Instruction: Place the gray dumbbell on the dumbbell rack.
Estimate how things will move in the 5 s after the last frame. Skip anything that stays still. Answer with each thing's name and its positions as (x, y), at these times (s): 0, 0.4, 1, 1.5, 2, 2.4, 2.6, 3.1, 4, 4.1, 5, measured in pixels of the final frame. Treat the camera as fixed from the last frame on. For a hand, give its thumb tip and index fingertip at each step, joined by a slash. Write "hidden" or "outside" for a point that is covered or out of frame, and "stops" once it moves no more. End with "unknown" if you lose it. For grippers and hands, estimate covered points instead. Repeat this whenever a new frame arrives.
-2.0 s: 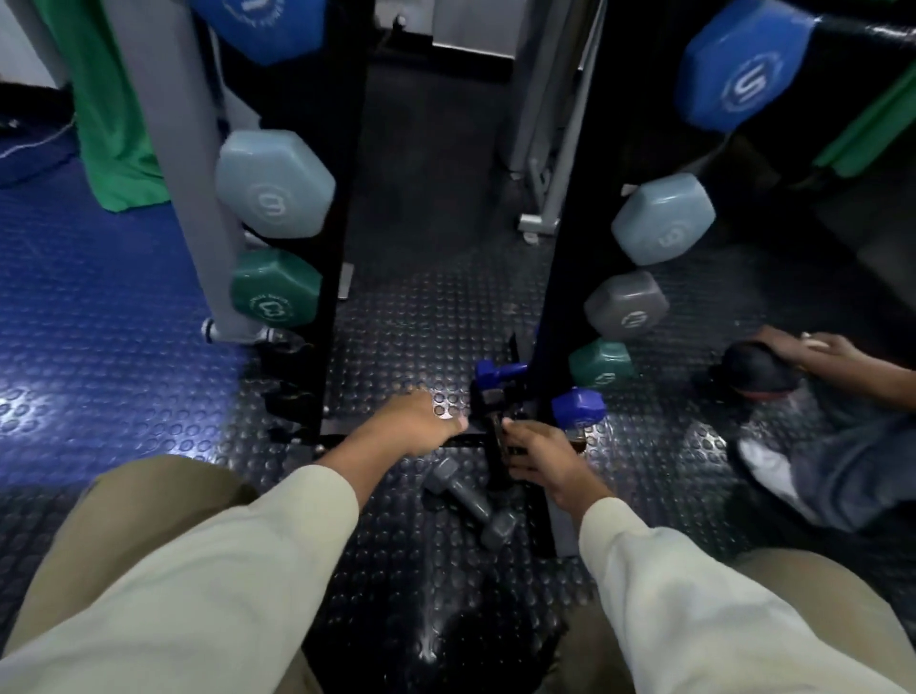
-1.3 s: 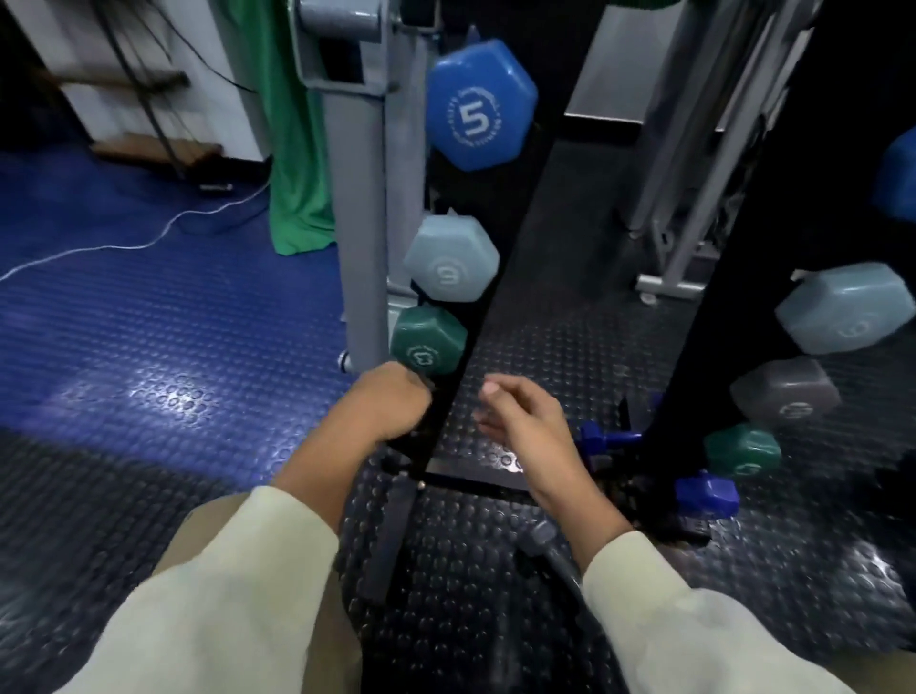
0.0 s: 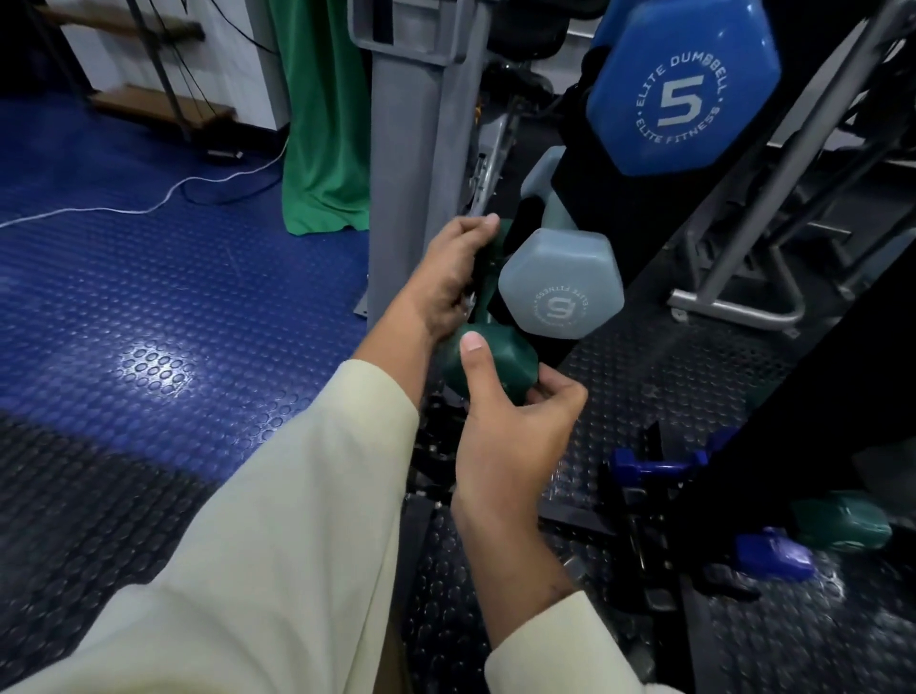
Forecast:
dark green dumbbell: (487, 318) (410, 342) (456, 375) (463, 410) (473, 412) (455, 423) stops
gray dumbbell: (597, 618) (597, 618) (597, 618) (597, 618) (597, 618) (597, 618) (597, 618) (600, 616) (559, 546) (562, 531) (467, 342)
left hand: (495, 224)/(495, 236) (404, 263)/(402, 265) (451, 296)/(469, 301) (476, 327)/(478, 317) (469, 424)/(435, 384) (614, 620)/(581, 519) (594, 624)/(577, 529) (589, 607)/(589, 542) (529, 557)/(511, 530) (536, 546)/(508, 514) (423, 293)/(408, 261)
right hand: (466, 334)/(523, 359) (392, 377)/(438, 393) (465, 417)/(474, 431) (482, 415)/(489, 431) (529, 500)/(562, 477) (615, 568)/(642, 559) (644, 603)/(673, 607) (604, 642)/(638, 659) (593, 566)/(607, 530) (601, 552)/(615, 507) (548, 441)/(576, 376)

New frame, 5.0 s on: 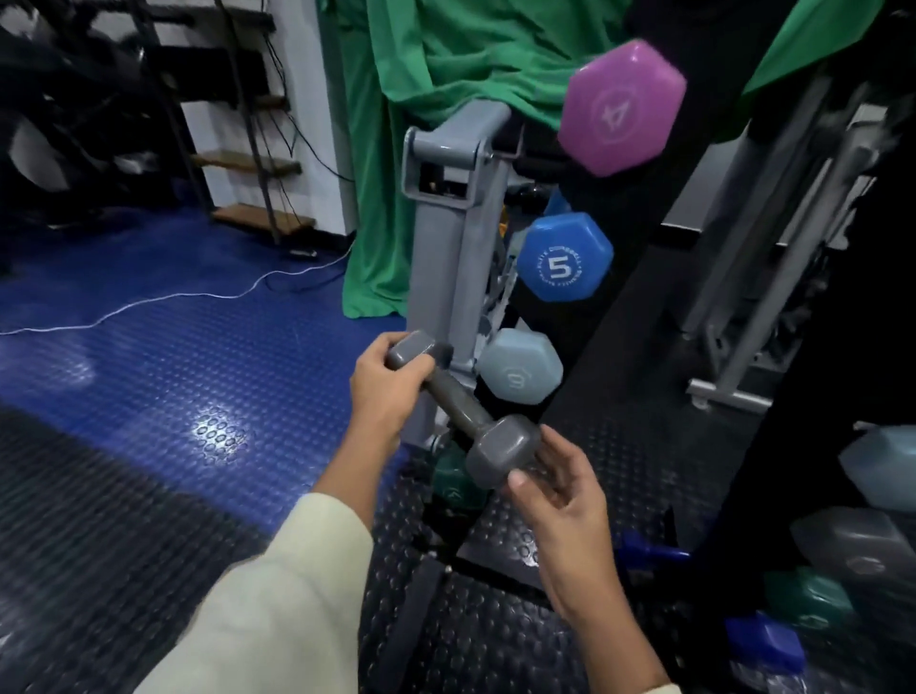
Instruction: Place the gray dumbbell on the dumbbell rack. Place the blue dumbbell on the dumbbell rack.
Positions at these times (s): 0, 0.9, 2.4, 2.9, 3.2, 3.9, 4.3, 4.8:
gray dumbbell: (459, 403) (478, 375) (497, 432) (491, 422) (489, 437) stops
small dark blue dumbbell: (653, 552) (653, 552) (653, 552) (653, 552) (653, 552) (653, 552) (653, 552) (676, 547)
left hand: (429, 366)/(423, 344) (494, 336)/(482, 312) (489, 377)/(470, 417) (515, 412)/(460, 429) (597, 500)/(566, 517) (612, 553)/(589, 544) (631, 550)/(614, 539) (657, 547)/(635, 513)
right hand: (512, 480)/(536, 433) (474, 427)/(503, 422) (572, 370)/(567, 379) (557, 368)/(550, 373) (554, 414)/(551, 435) (650, 627)/(647, 644) (643, 606)/(636, 616) (621, 616)/(641, 619)

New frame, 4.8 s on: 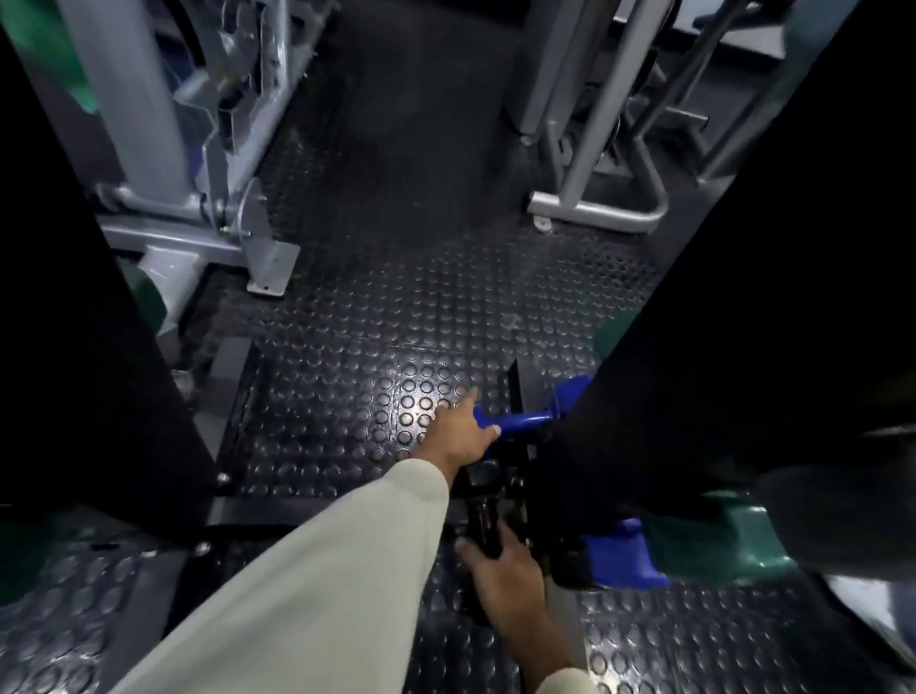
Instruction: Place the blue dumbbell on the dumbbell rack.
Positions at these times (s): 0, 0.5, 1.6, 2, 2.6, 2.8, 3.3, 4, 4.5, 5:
small dark blue dumbbell: (521, 421) (526, 421) (360, 444) (366, 440) (357, 544) (346, 653) (344, 680) (278, 656) (29, 624) (0, 544)
left hand: (498, 429)/(471, 388) (496, 440)/(491, 417) (326, 468)/(313, 394) (324, 462)/(322, 416) (301, 581)/(300, 510) outside/(233, 649) (273, 639)/(266, 667) (175, 647)/(182, 646) outside outside
right hand: (458, 537)/(484, 522) (429, 563)/(499, 513) (386, 459)/(398, 403) (401, 455)/(406, 411) (408, 574)/(410, 515) (394, 688)/(426, 604) (401, 631)/(401, 665) (346, 649)/(359, 660) outside/(144, 609) outside/(37, 618)

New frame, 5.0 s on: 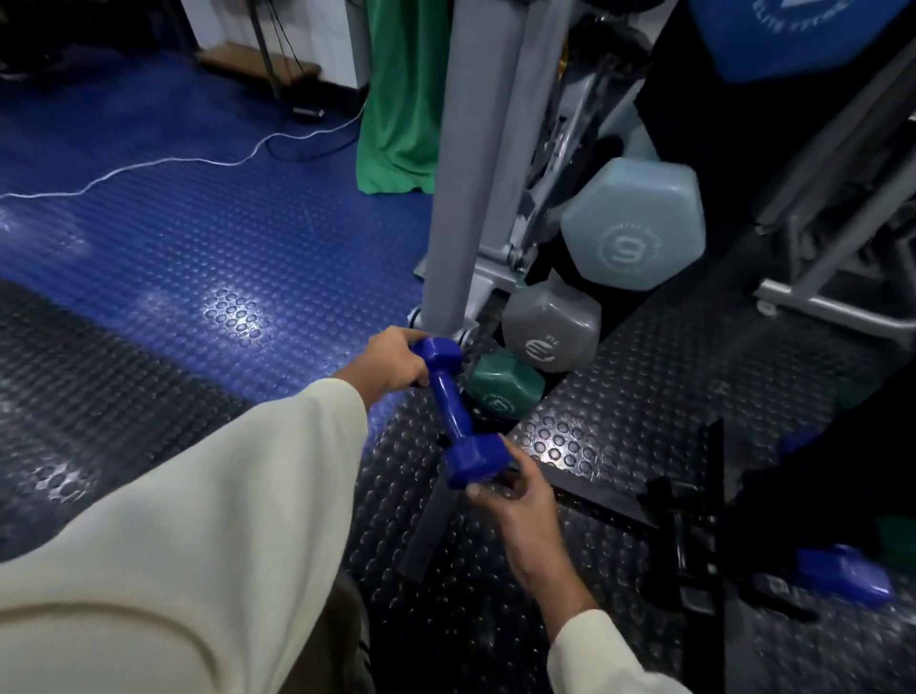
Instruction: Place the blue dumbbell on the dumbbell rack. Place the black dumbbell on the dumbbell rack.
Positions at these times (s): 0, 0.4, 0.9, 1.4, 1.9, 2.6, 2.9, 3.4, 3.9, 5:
small dark blue dumbbell: (454, 408) (459, 379) (481, 374) (477, 414) (479, 412) (466, 423) stops
small black dumbbell: (683, 544) (683, 544) (683, 544) (683, 544) (683, 544) (683, 544) (683, 544) (683, 544) (683, 544) (660, 546)
left hand: (419, 383)/(431, 348) (425, 356)/(439, 324) (482, 341)/(487, 312) (485, 354)/(493, 344) (449, 413)/(457, 433) (499, 360)/(483, 370) (526, 362)/(490, 370) (634, 450)/(584, 436) (673, 484)/(644, 464) (659, 511)/(639, 478)
right hand: (466, 497)/(495, 440) (465, 456)/(495, 415) (471, 447)/(499, 416) (478, 447)/(486, 422) (557, 384)/(549, 393) (555, 355)/(540, 350) (560, 346)/(540, 353) (648, 409)/(620, 423) (720, 521)/(713, 533) (659, 579)/(668, 591)

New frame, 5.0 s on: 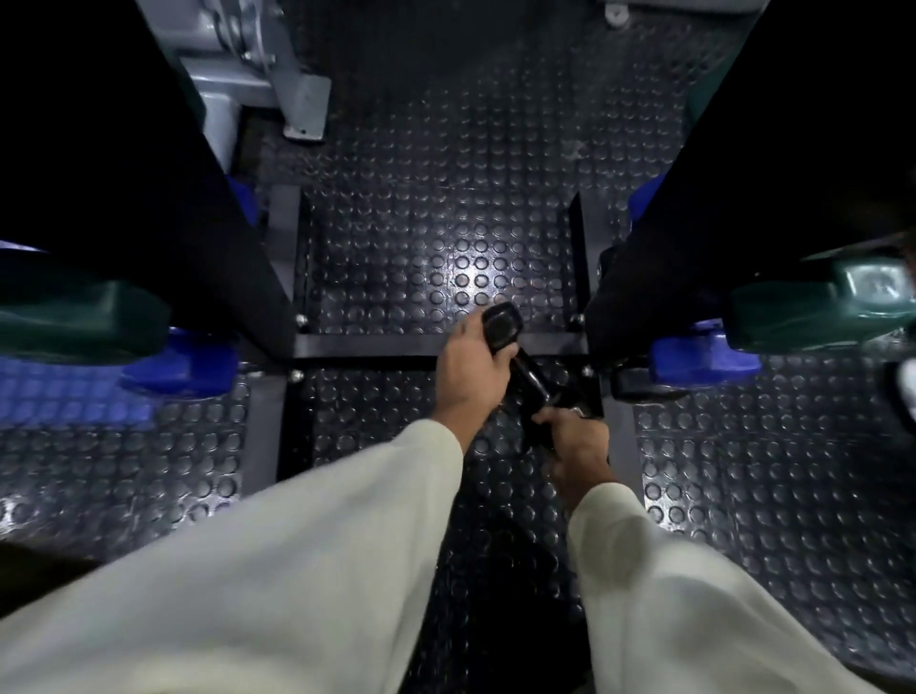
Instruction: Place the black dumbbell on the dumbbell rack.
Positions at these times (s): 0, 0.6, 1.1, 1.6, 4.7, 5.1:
small black dumbbell: (528, 376) (326, 429) (147, 428) (178, 344) (234, 324) (235, 324)
left hand: (512, 346)/(484, 314) (284, 429)/(249, 449) (115, 399)/(89, 409) (179, 292)/(144, 260) (210, 265)/(222, 249) (206, 260)/(216, 241)
right hand: (527, 418)/(546, 416) (354, 442)/(395, 397) (228, 478)/(224, 409) (204, 436)/(245, 383) unknown

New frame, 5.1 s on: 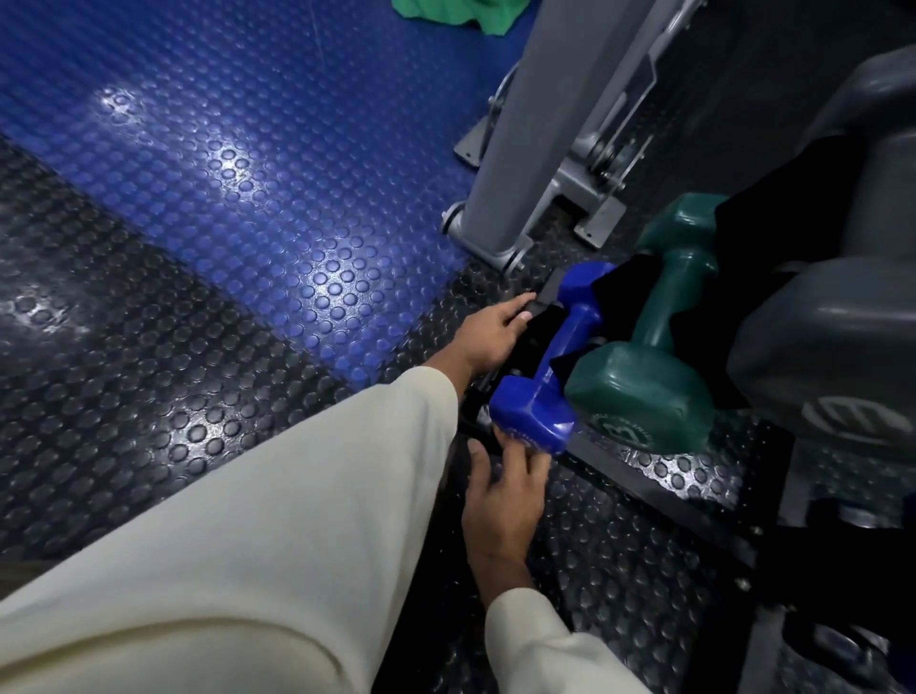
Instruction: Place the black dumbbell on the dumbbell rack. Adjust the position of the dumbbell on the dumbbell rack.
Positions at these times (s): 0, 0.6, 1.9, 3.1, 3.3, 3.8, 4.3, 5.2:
small black dumbbell: (508, 369) (499, 433) (499, 433) hidden hidden hidden hidden hidden
left hand: (528, 314)/(532, 299) (477, 406)/(464, 388) (618, 534)/(548, 469) unknown
right hand: (476, 441)/(494, 426) (496, 512)/(519, 474) (797, 646)/(802, 629) unknown

